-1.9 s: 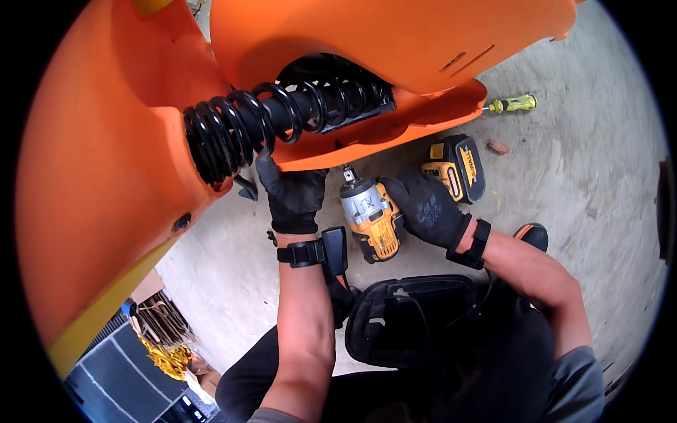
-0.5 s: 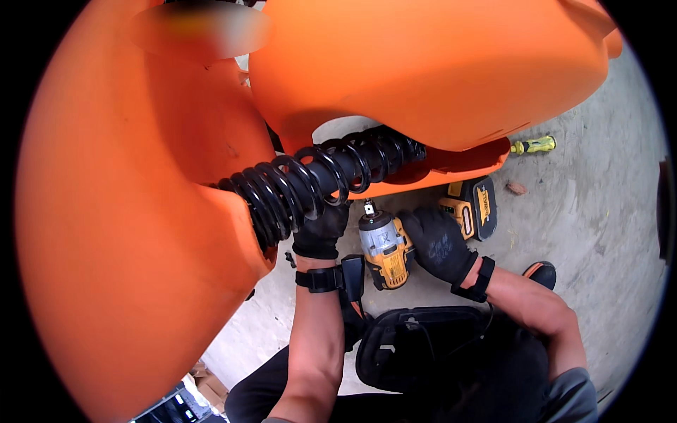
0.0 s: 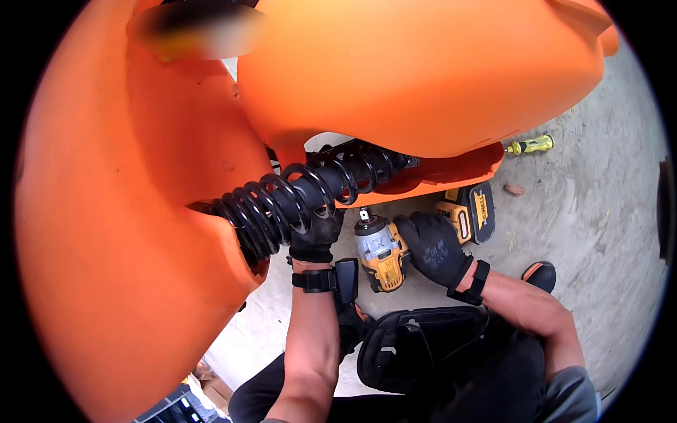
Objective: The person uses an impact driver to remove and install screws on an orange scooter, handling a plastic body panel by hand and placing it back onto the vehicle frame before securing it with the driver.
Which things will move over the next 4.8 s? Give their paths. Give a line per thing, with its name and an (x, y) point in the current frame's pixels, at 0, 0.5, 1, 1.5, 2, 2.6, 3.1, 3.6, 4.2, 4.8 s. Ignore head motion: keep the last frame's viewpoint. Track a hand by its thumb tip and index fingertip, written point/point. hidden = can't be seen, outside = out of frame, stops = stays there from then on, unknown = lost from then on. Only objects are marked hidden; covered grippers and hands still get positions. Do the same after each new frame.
yellow DeWalt impact driver: (404, 241) (404, 243) (398, 243) (387, 237) (383, 231) (389, 236) (388, 230) (387, 229) (432, 247) (526, 220)
narrow orange plastic side panel: (418, 184) (418, 181) (416, 179) (346, 153) (342, 152) (359, 162) (346, 158) (343, 155) (389, 148) (395, 159)
left hand: (330, 189)/(320, 163) (336, 188)/(323, 162) (307, 182)/(313, 160) (267, 170)/(315, 141) (270, 171)/(309, 143) (283, 183)/(317, 153) (291, 178)/(322, 149) (284, 175)/(319, 150) (305, 171)/(343, 157) (417, 171)/(433, 172)
right hand: (411, 242)/(400, 220) (409, 246)/(400, 221) (404, 254)/(394, 227) (405, 242)/(397, 219) (404, 235)/(395, 218) (405, 239)/(397, 217) (409, 232)/(400, 212) (406, 230)/(397, 212) (441, 255)/(434, 230) (537, 237)/(528, 209)

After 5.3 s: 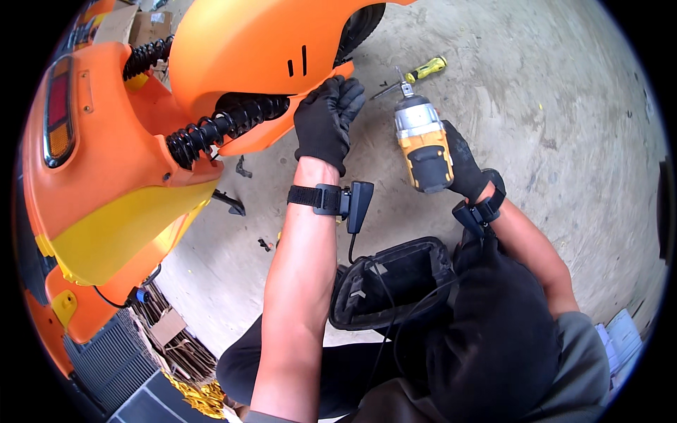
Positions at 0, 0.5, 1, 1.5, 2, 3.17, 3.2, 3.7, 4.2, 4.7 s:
yellow DeWalt impact driver: (425, 146) (459, 126) (502, 99) (503, 96) (514, 99) (493, 121) (493, 121) (504, 129) (494, 160) (391, 194)
small dark screw: hidden hidden (329, 171) (329, 171) hidden hidden hidden (328, 163) (318, 147) hidden
left hand: (329, 79)/(340, 78) (332, 83)/(338, 77) (328, 103)/(336, 89) (314, 185)/(309, 179) (343, 171)/(343, 168) (298, 199)/(322, 178) (299, 195)/(321, 177) (325, 177)/(338, 168) (318, 157)/(328, 149) (289, 148)/(300, 139)
right hand: (417, 152)/(412, 129) (460, 136)/(450, 115) (481, 115)/(484, 97) (484, 123)/(476, 111) (526, 124)/(530, 108) (573, 51)/(555, 28) (567, 63)/(552, 41) (470, 124)/(482, 82) (458, 101)/(470, 67) (386, 183)/(367, 162)

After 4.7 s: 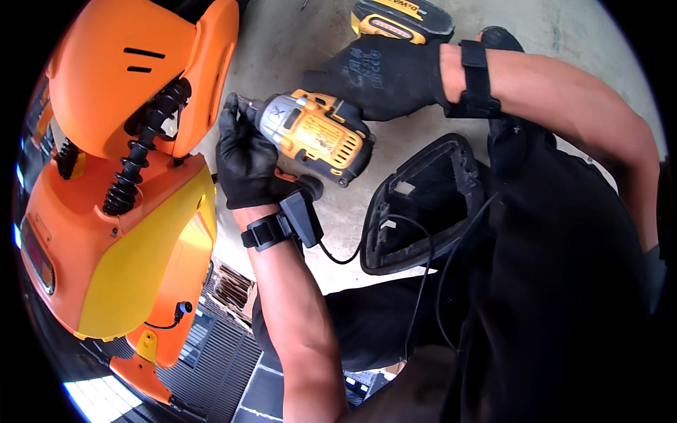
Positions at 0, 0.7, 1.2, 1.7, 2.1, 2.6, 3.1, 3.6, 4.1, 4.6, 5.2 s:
yellow DeWalt impact driver: (338, 111) (346, 95) (354, 82) (349, 83) (351, 71) (362, 105) (364, 104) (363, 104) (363, 108) (359, 112) (369, 113)
left hand: (228, 115)/(236, 98) (227, 78)/(239, 67) (217, 36)/(226, 26) (208, 44)/(217, 32) (221, 64)/(237, 49) (236, 76)/(256, 59) (245, 84)/(267, 71) (248, 92)/(270, 80) (260, 94)/(279, 83) (245, 91)/(260, 73) (262, 95)/(279, 82)
right hand: (347, 93)/(307, 82) (366, 104)/(327, 76) (370, 102)/(332, 63) (366, 99)/(331, 60) (367, 90)/(334, 46) (378, 109)/(341, 88) (381, 109)/(344, 89) (382, 111)/(344, 90) (378, 113)/(344, 95) (373, 113)/(340, 91) (387, 105)/(344, 90)

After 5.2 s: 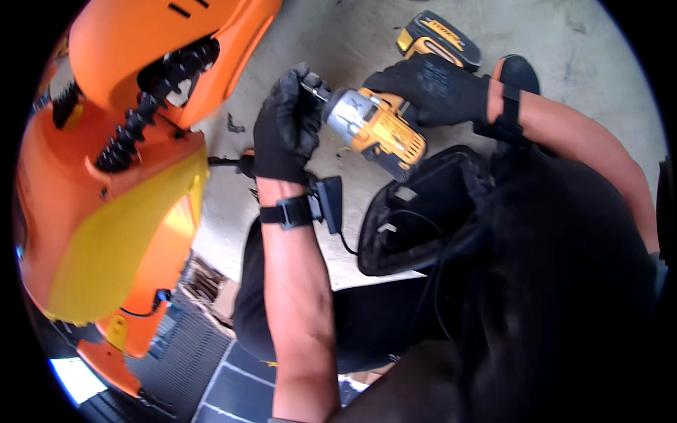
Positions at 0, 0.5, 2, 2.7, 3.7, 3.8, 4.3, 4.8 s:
yellow DeWalt impact driver: (397, 111) (359, 84) (378, 113) (346, 99) (322, 88) stops
small dark screw: hidden hidden hidden (253, 71) hidden hidden hidden (249, 55)
left hand: (283, 80)/(301, 70) (276, 71)/(287, 62) (280, 101)/(295, 89) (245, 82)/(262, 68) (237, 63)/(254, 55) (240, 61)/(256, 54) (241, 63)/(255, 56) (266, 68)/(286, 61)
right hand: (402, 110)/(366, 89) (377, 97)/(343, 67) (385, 118)/(355, 101) (363, 88)/(323, 72) (338, 71)/(311, 60) (340, 71)/(313, 59) (346, 72)/(312, 58) (341, 72)/(312, 58)

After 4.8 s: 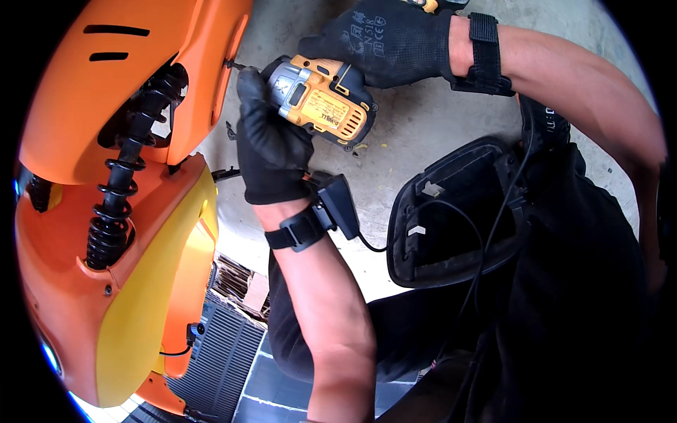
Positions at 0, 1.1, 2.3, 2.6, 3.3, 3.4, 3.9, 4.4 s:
yellow DeWalt impact driver: (333, 82) (321, 85) (316, 90) (318, 90) (335, 97) (339, 95) outside outside
left hand: (253, 77)/(279, 61) (276, 77)/(295, 65) (293, 83)/(301, 77) (289, 80)/(304, 79) (299, 99)/(321, 91) (291, 104)/(316, 94) (208, 123)/(209, 115) (199, 109)/(206, 83)
right hand: (352, 65)/(312, 52) (335, 61)/(309, 51) (331, 63)/(305, 53) (336, 70)/(304, 59) (349, 82)/(308, 61) (357, 83)/(316, 60) outside unknown

